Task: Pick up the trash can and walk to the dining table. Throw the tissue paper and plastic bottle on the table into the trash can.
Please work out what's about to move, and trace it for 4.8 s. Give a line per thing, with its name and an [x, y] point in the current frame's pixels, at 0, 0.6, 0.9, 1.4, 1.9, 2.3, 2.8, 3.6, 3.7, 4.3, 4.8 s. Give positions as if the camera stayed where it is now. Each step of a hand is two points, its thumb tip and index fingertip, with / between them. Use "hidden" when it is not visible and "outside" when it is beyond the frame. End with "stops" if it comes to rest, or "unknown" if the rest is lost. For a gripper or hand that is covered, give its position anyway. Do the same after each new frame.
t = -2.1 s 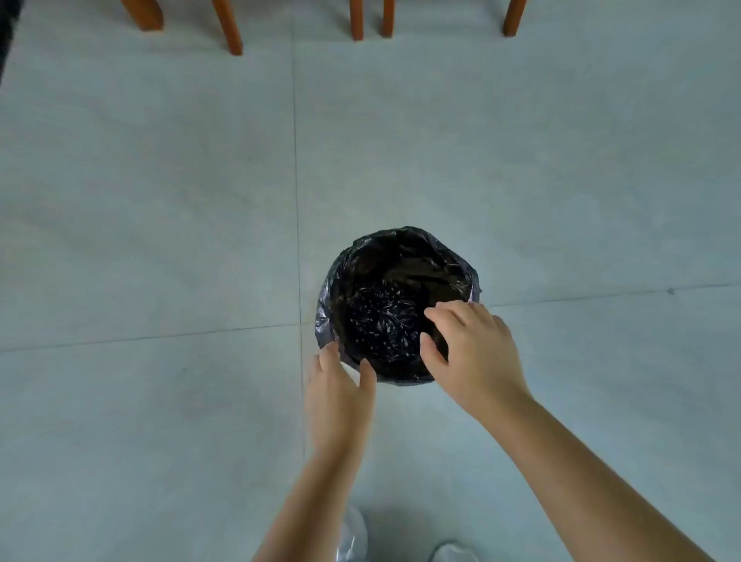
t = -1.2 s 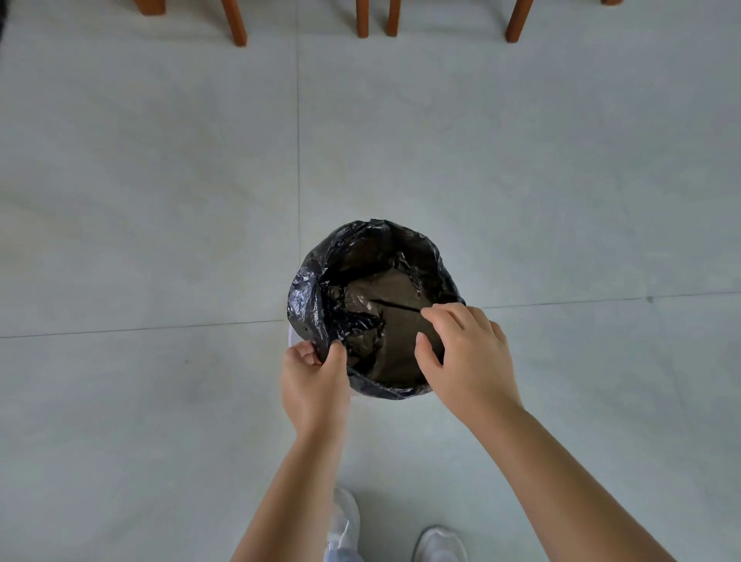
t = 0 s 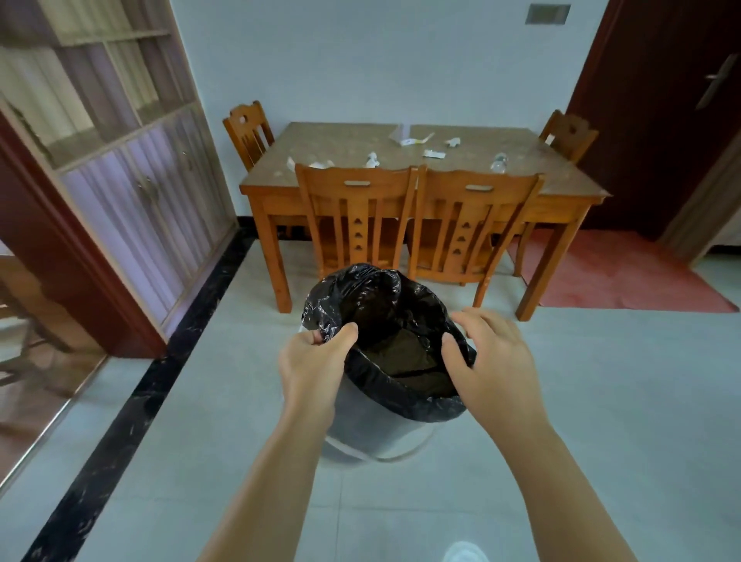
trash can with black liner: [384, 353] [278, 264] [279, 214] [243, 146] [202, 110] [225, 102] [244, 94] [237, 85] [235, 81] [234, 78] [271, 83]
crumpled translucent plastic bag: [313, 166] [313, 166] [313, 166] [313, 166] [313, 166] [313, 166] [308, 167] [295, 125] [292, 111] [246, 82] [269, 88]
left hand: [352, 325]/[331, 343] [246, 246]/[227, 269] [249, 205]/[238, 223] [218, 151]/[211, 164] [193, 113]/[187, 120] [219, 101]/[213, 108] [240, 96]/[234, 96] [231, 87]/[225, 85] [228, 82]/[222, 83] [227, 73]/[221, 76] [264, 75]/[261, 81]
right hand: [449, 335]/[451, 314] [367, 262]/[368, 242] [354, 208]/[356, 194] [307, 164]/[307, 158] [269, 135]/[272, 129] [291, 145]/[294, 139] [306, 171]/[310, 165] [298, 126]/[298, 122] [297, 112]/[296, 108] [253, 81]/[251, 77] [313, 109]/[312, 105]

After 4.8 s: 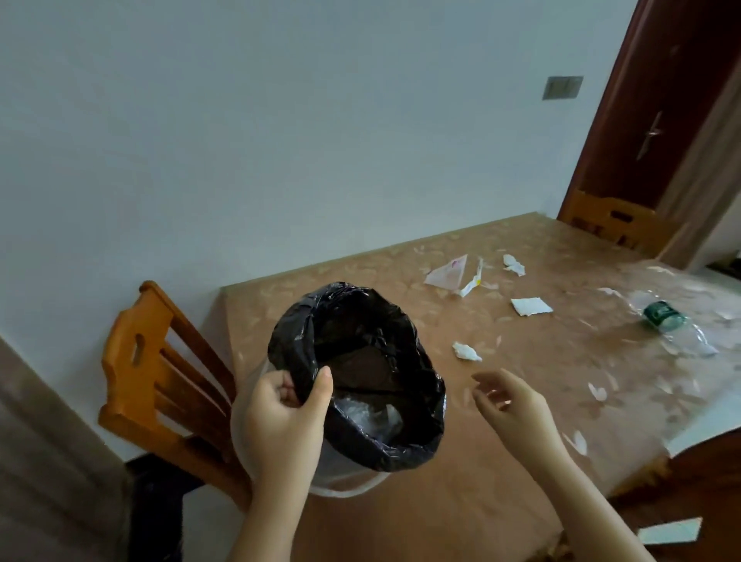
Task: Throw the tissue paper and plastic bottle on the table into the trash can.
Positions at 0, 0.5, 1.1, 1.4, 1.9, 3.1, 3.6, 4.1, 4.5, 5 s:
trash can with black liner: [351, 382] [432, 295] [434, 290] [422, 292] [391, 296] [388, 272] [387, 273] [387, 290] [382, 330] [472, 491]
crumpled translucent plastic bag: [368, 417] [441, 322] [442, 312] [431, 316] [401, 320] [396, 294] [396, 295] [399, 315] [399, 366] outside
crumpled white tissue: [501, 385] [501, 385] [496, 385] [497, 371] [433, 285] [383, 284] [383, 285] [383, 302] [380, 342] [475, 504]
small white tissue wad: [465, 351] [465, 351] [465, 351] [465, 351] hidden [465, 350] [466, 336] [432, 281] [389, 358] [478, 555]
left hand: [324, 365]/[313, 385] [413, 285]/[401, 296] [417, 284]/[408, 288] [404, 286]/[395, 292] [374, 287]/[360, 294] [367, 266]/[361, 272] [368, 266]/[361, 272] [364, 282]/[357, 288] [346, 318]/[337, 329] [413, 458]/[406, 467]
right hand: [475, 395]/[468, 384] [516, 371]/[519, 366] [506, 393]/[505, 391] [509, 375]/[508, 373] [447, 291]/[449, 285] [474, 354]/[474, 354] [473, 346]/[471, 346] [441, 296]/[441, 292] [469, 340]/[472, 323] outside

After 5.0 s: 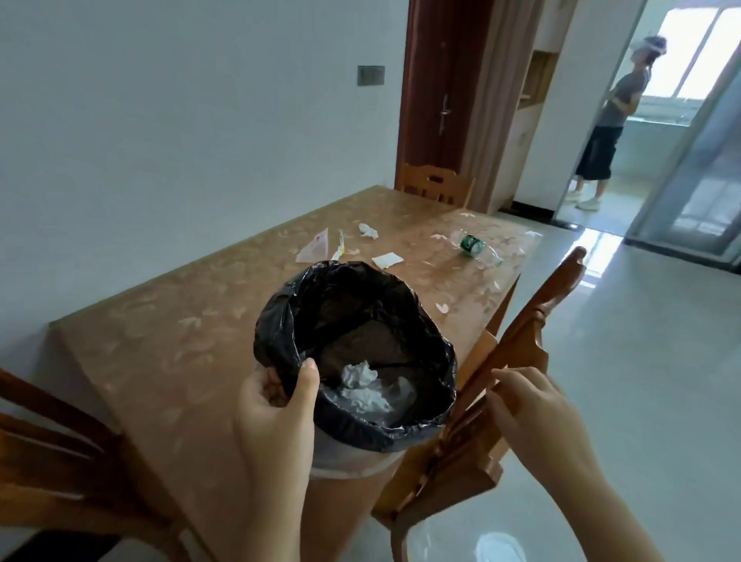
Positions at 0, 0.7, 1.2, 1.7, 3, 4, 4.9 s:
trash can with black liner: [353, 363] outside outside [738, 230] [533, 175] [515, 205] [540, 189]
crumpled translucent plastic bag: [386, 401] outside outside outside [545, 185] [519, 209] [545, 195]
crumpled white tissue: [359, 374] outside outside outside [538, 181] [518, 208] [543, 192]
small white tissue wad: [366, 400] outside outside outside [549, 182] [524, 209] [550, 193]
plastic bottle with green label: [476, 248] [476, 248] [476, 248] [476, 248] [476, 248] [466, 258] [505, 193]
left hand: [308, 357]/[305, 368] outside outside [719, 221]/[699, 229] [531, 174]/[534, 184] [530, 207]/[535, 217] [548, 193]/[561, 198]
right hand: [487, 399]/[487, 381] outside outside outside [528, 204]/[520, 202] [478, 253]/[456, 243] [517, 189]/[506, 180]

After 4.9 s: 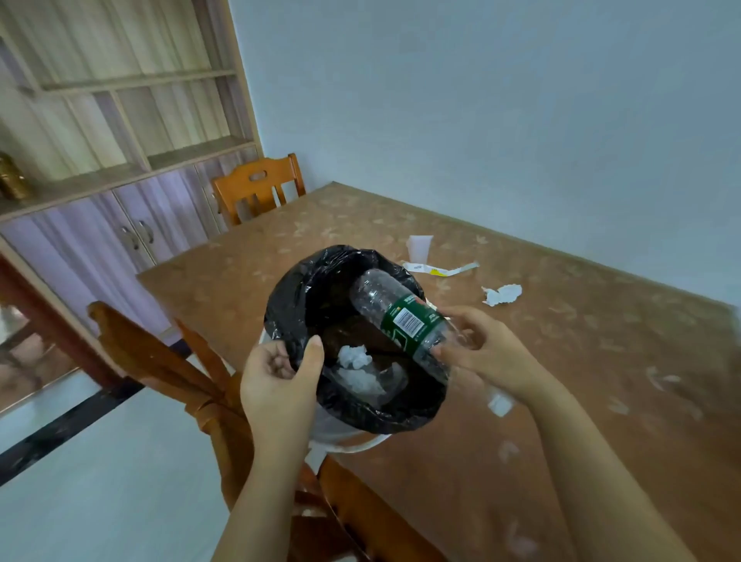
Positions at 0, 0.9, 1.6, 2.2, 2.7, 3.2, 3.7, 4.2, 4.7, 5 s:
trash can with black liner: [353, 343] [349, 302] [361, 262] [358, 275] [363, 294] [369, 331] [437, 317] [470, 262] [459, 232] [458, 235]
plastic bottle with green label: [420, 333] [367, 321] [371, 281] [370, 294] [379, 311] [391, 345] [451, 331] [475, 281] [464, 252] [461, 256]
flat folded white tissue: [429, 314] [429, 314] [428, 314] [426, 324] [447, 283] [436, 272] hidden hidden hidden hidden
left hand: [309, 337]/[294, 365] [316, 297]/[301, 328] [338, 263]/[332, 279] [332, 277]/[327, 291] [329, 295]/[320, 319] [331, 326]/[317, 361] [396, 307]/[384, 340] [448, 252]/[433, 276] [443, 227]/[434, 240] [443, 231]/[433, 242]
right hand: [430, 349]/[432, 313] [451, 307]/[448, 300] [437, 321]/[439, 314] [439, 332]/[436, 332] [463, 279]/[462, 279] [465, 255]/[461, 252] [527, 298]/[518, 289] [537, 296]/[532, 292] [509, 294]/[506, 290] [501, 301]/[503, 299]

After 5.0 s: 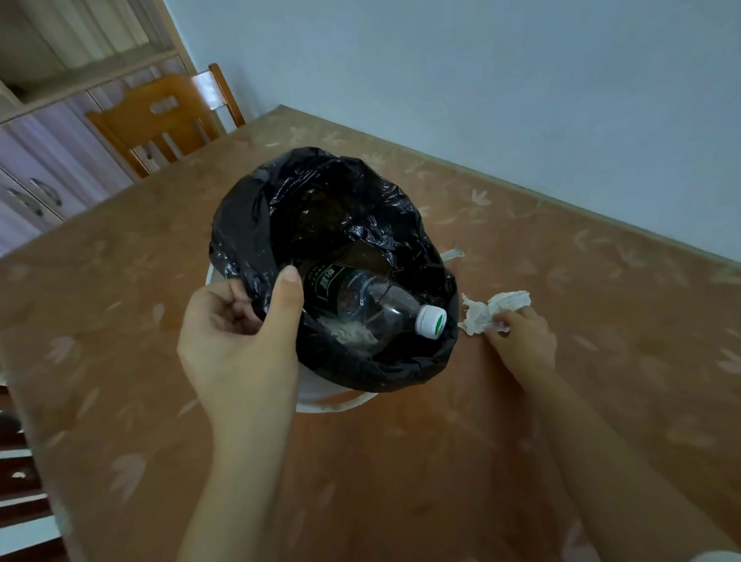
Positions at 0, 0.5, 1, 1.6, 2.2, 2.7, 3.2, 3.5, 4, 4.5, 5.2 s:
trash can with black liner: [332, 275] [330, 298] [274, 415] outside hidden outside outside outside [113, 133] [141, 138] [121, 148]
plastic bottle with green label: [369, 301] [368, 324] [324, 443] outside hidden outside outside outside [125, 158] [153, 161] [132, 170]
ragged crumpled white tissue: [491, 312] [490, 335] [486, 323] [176, 540] hidden outside outside outside [138, 131] [160, 141] [142, 152]
long white and yellow wrapper: [452, 254] [452, 254] [452, 254] [452, 254] [452, 254] [452, 254] [452, 254] [452, 254] [452, 254] [427, 276] [385, 213]
left hand: [282, 271]/[258, 300] [267, 296]/[243, 327] [179, 410]/[140, 488] outside unknown
right hand: [489, 328]/[495, 320] [495, 350]/[490, 348] [508, 341]/[511, 350] outside/[190, 543] outside outside [46, 346]/[64, 330] [140, 288]/[157, 279] [313, 251]/[329, 246] [361, 252]/[375, 239] [304, 204]/[294, 210]

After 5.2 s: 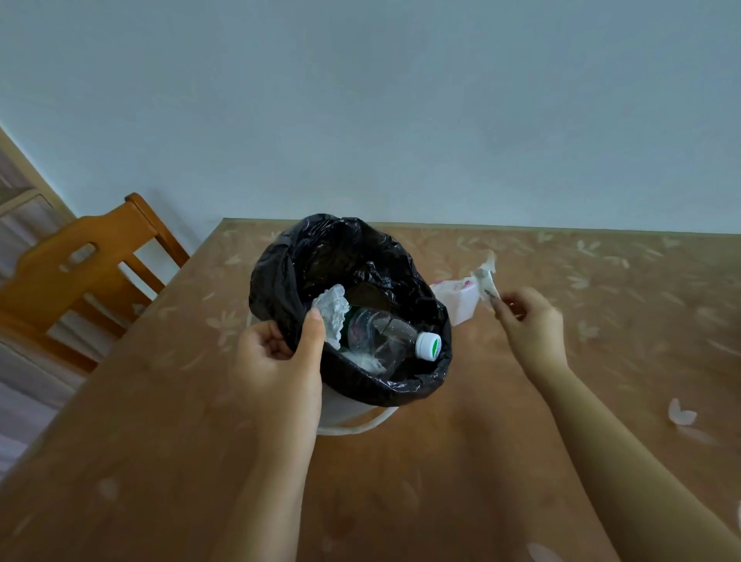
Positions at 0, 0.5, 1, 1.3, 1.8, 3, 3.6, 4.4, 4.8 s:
trash can with black liner: [348, 316] [346, 377] [326, 387] [334, 354] [354, 293] [343, 340] [304, 519] outside hidden
plastic bottle with green label: [384, 336] [401, 400] [358, 432] [369, 367] [383, 311] [376, 353] [365, 547] outside hidden
ragged crumpled white tissue: [331, 313] [323, 369] [262, 354] [275, 328] [315, 271] [298, 323] [241, 484] hidden hidden
long white and yellow wrapper: [485, 282] [424, 241] [333, 331] [376, 392] [404, 349] [393, 392] [361, 553] outside hidden
clear pouch with pink print: [456, 299] [456, 299] [456, 299] [456, 299] [456, 299] [471, 261] [359, 383] outside hidden
left hand: [309, 310]/[298, 338] [288, 363]/[271, 414] [262, 375]/[239, 432] [267, 345]/[255, 389] [315, 279]/[305, 310] [284, 336]/[278, 370] [209, 503]/outside outside unknown
right hand: [493, 298]/[492, 308] [423, 257]/[411, 279] [335, 359]/[341, 323] [422, 321]/[411, 296] [479, 298]/[476, 285] [514, 271]/[516, 266] [437, 461]/[423, 415] outside unknown

